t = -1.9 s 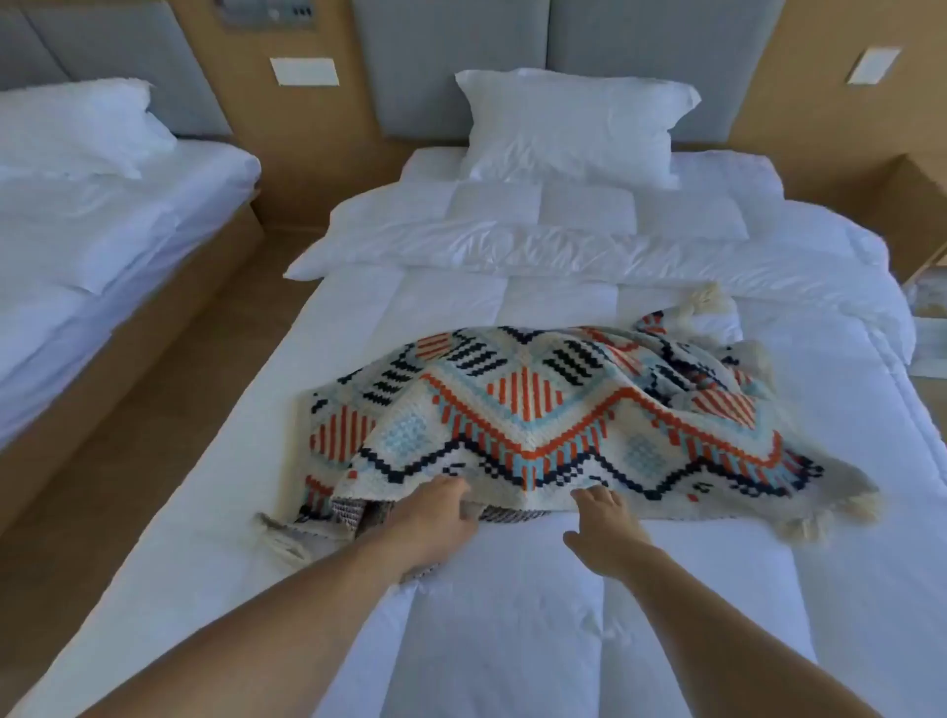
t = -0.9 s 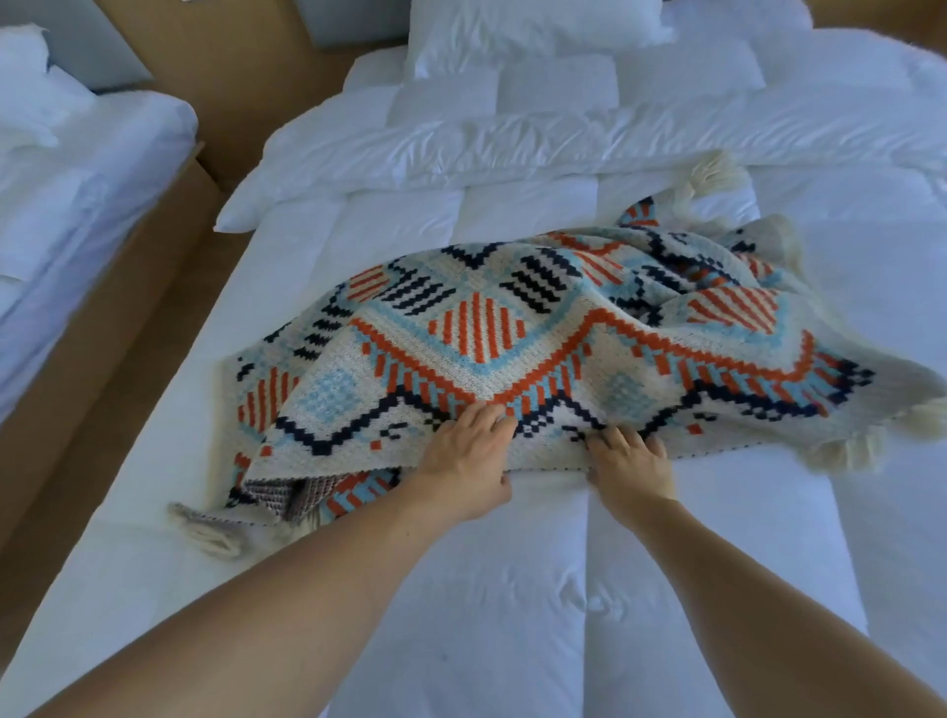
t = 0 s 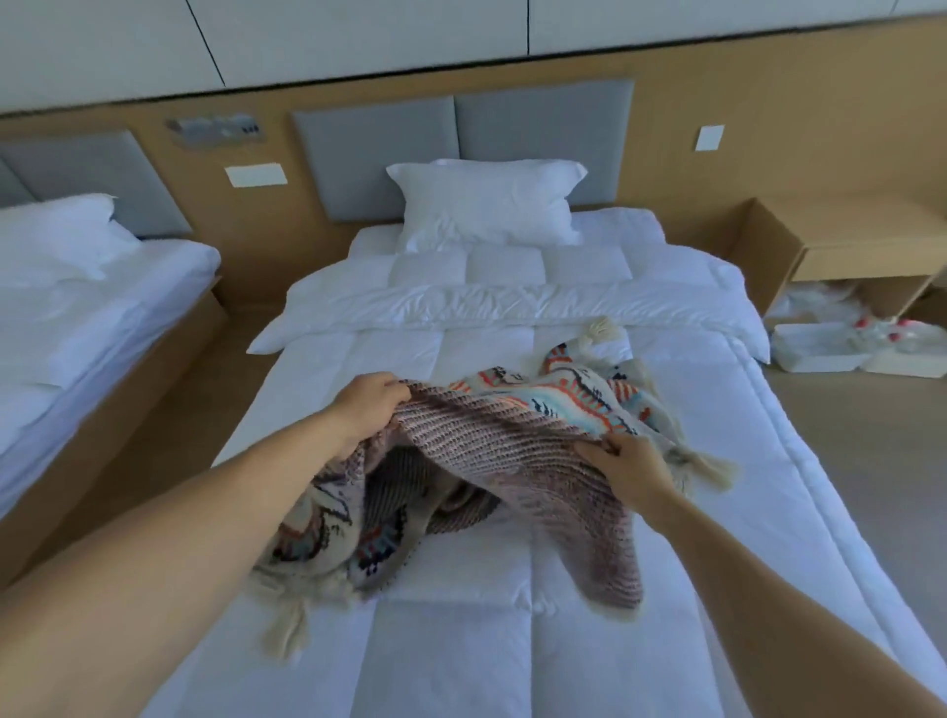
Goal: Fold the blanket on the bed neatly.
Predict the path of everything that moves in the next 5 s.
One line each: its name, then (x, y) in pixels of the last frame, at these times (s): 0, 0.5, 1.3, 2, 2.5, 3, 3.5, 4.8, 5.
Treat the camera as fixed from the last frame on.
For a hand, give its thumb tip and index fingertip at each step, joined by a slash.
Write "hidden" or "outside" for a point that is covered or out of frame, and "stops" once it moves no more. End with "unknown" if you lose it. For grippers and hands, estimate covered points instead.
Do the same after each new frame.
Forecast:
patterned knit blanket with tassels: (496, 459) (388, 518) (309, 540) (339, 514) (343, 546) (407, 512) (298, 554) (330, 523) (361, 538)
left hand: (414, 392)/(407, 410) (256, 414)/(255, 430) (257, 305)/(274, 317) (265, 321)/(268, 357) (331, 391)/(351, 382) (277, 399)/(295, 416) (350, 283)/(328, 316) (362, 209)/(404, 273) (374, 350)/(377, 333)
right hand: (577, 445)/(602, 470) (436, 370)/(462, 393) (473, 439)/(533, 459) (507, 280)/(515, 303) (335, 292)/(376, 310) (568, 208)/(578, 238) (300, 358)/(315, 372) (329, 365)/(337, 392) (382, 297)/(394, 324)

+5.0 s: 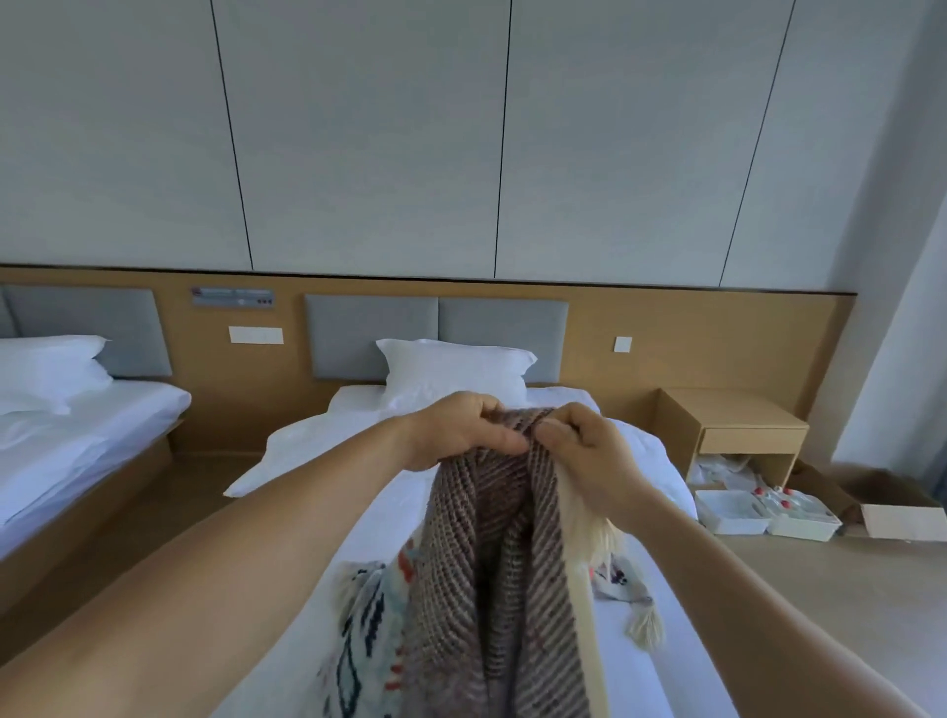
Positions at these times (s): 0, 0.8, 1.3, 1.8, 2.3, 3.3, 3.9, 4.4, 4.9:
patterned knit blanket with tassels: (488, 577) (499, 551) (532, 580) (560, 563) (558, 613) (536, 609) (507, 497) (495, 487) (479, 490)
left hand: (526, 448)/(515, 443) (473, 405)/(476, 430) (510, 490)/(507, 497) (471, 442)/(456, 451) (550, 446)/(538, 468) (483, 451)/(506, 465) (467, 286)/(466, 286) (448, 242)/(444, 238) (454, 242)/(445, 246)
right hand: (534, 423)/(541, 436) (618, 410)/(618, 423) (568, 420)/(570, 433) (636, 405)/(633, 416) (558, 445)/(569, 468) (537, 514)/(509, 456) (498, 372)/(518, 334) (519, 401)/(542, 392) (543, 433)/(530, 414)

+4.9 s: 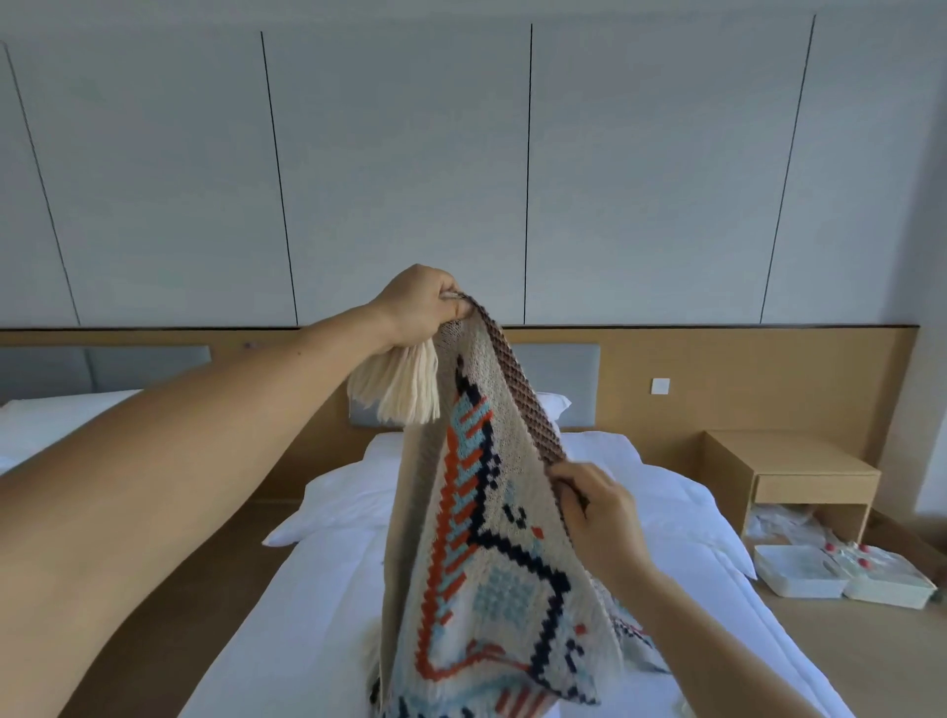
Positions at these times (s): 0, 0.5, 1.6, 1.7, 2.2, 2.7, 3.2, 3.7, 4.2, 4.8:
patterned knit blanket with tassels: (496, 548) (498, 543) (505, 602) (500, 601) (517, 594) (502, 584) (537, 579) (557, 618) (542, 605) (507, 582)
left hand: (467, 305)/(459, 308) (417, 303)/(409, 307) (383, 454)/(377, 447) (385, 428)/(380, 430) (389, 433)/(330, 441) (399, 393)/(373, 414) (440, 415)/(439, 430) (553, 497)/(573, 473) (477, 431)/(457, 435) (419, 410)/(406, 420)
right hand: (561, 488)/(547, 469) (575, 491)/(579, 510) (571, 507)/(562, 485) (566, 513)/(564, 502) (585, 470)/(599, 482) (574, 471)/(573, 498) (617, 437)/(598, 456) (540, 453)/(544, 477) (582, 526)/(604, 521) (654, 506)/(646, 493)

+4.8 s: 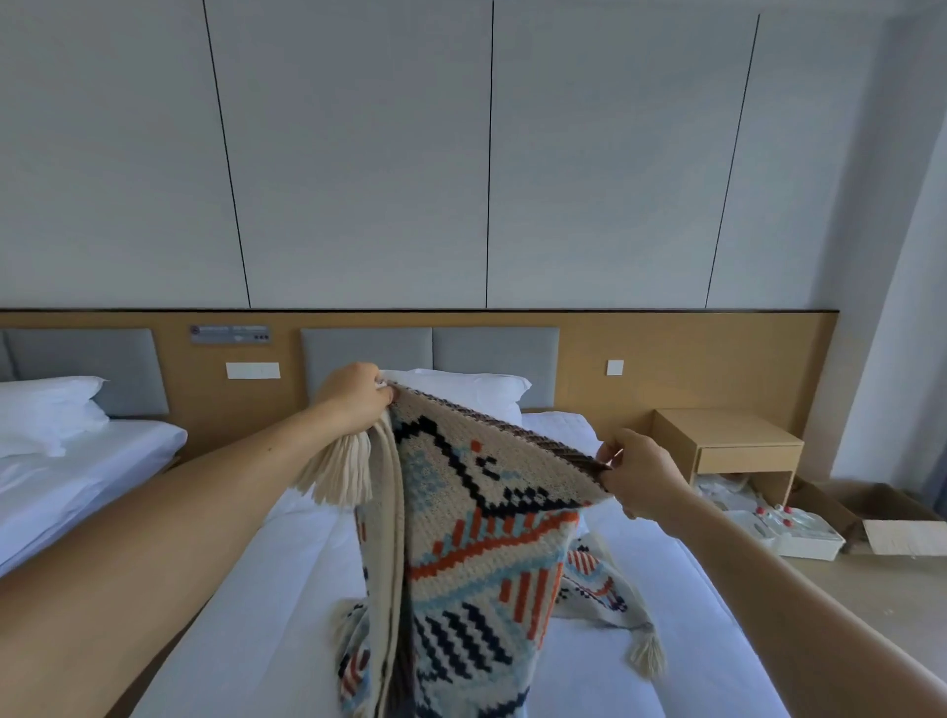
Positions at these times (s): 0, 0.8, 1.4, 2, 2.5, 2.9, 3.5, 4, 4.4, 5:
patterned knit blanket with tassels: (473, 548) (470, 543) (531, 560) (577, 592) (544, 599) (498, 575) (443, 543) (409, 547) (383, 556) (489, 515)
left hand: (386, 387)/(373, 398) (394, 383)/(383, 396) (504, 410)/(490, 389) (565, 476)/(549, 489) (503, 515)/(509, 492) (445, 440)/(461, 434) (387, 395)/(402, 391) (346, 377)/(360, 373) (343, 377)/(354, 376) (462, 339)/(454, 327)
right hand: (609, 471)/(601, 460) (587, 490)/(610, 519) (628, 509)/(610, 508) (559, 493)/(562, 486) (503, 480)/(519, 483) (543, 534)/(549, 519) (542, 534)/(530, 496) (512, 488)/(531, 464) (469, 523)/(473, 522) (635, 370)/(673, 394)

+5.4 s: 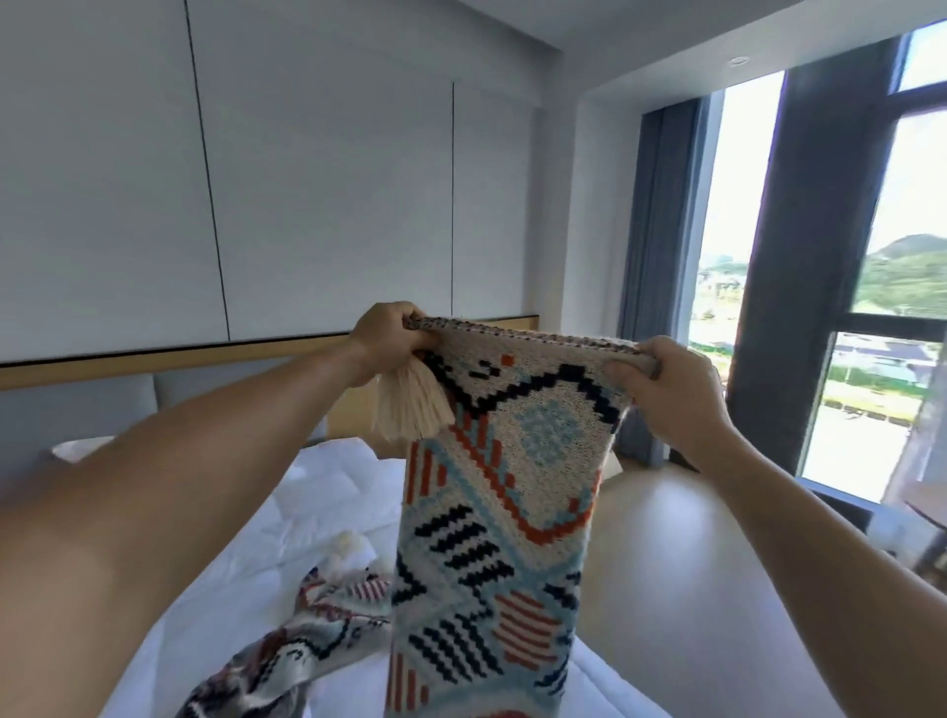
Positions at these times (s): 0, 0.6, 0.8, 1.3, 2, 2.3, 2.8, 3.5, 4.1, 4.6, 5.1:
patterned knit blanket with tassels: (496, 518) (416, 677) outside outside outside outside outside outside outside outside outside
left hand: (443, 338)/(432, 336) (370, 546)/(365, 538) outside outside outside outside outside outside outside outside outside
right hand: (601, 362)/(619, 366) (520, 666)/(519, 627) outside outside outside outside outside outside outside outside outside

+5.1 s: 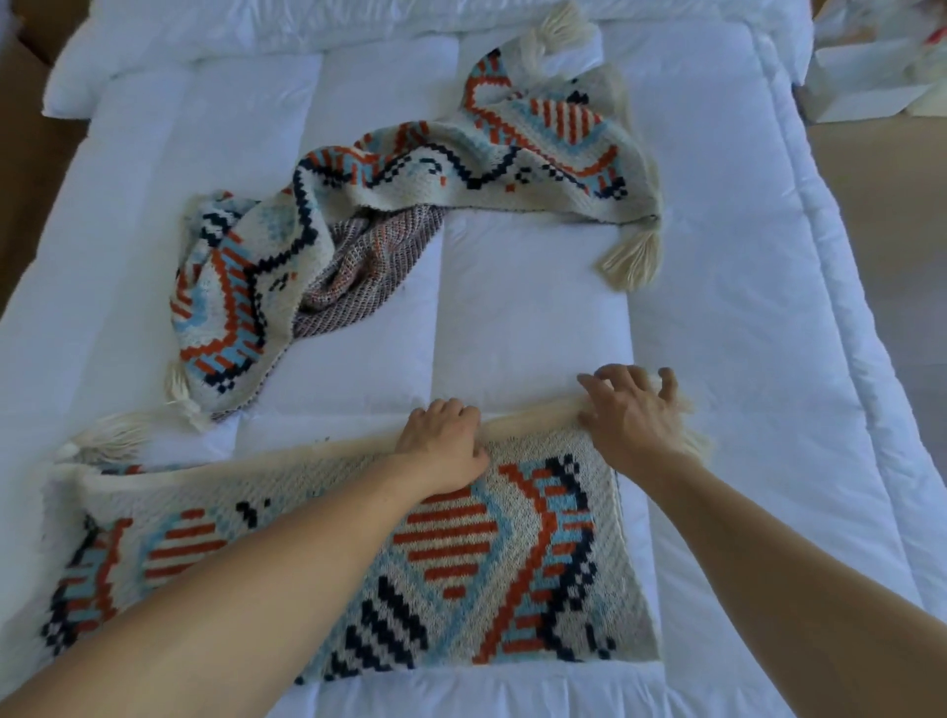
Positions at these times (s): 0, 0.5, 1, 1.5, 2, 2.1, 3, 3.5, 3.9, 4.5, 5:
patterned knit blanket with tassels: (348, 555) (384, 558) (411, 548) (406, 546) (415, 540) (393, 536) (401, 547) stops
left hand: (484, 445)/(475, 422) (604, 432)/(572, 411) (630, 372)/(612, 389) (654, 410)/(624, 405) (624, 439)/(597, 385) (592, 502)/(580, 436) (490, 490)/(472, 436) (520, 596)/(505, 508) (456, 529)/(442, 470) (354, 511)/(342, 459) (241, 512)/(233, 458)
right hand: (583, 408)/(581, 379) (629, 578)/(624, 599) (687, 604)/(670, 644) (671, 584)/(682, 643) (667, 533)/(695, 542) (656, 525)/(677, 549) (576, 450)/(594, 399) (548, 561)/(560, 492) (474, 520)/(485, 460) (399, 488)/(418, 430) (284, 531)/(299, 469)

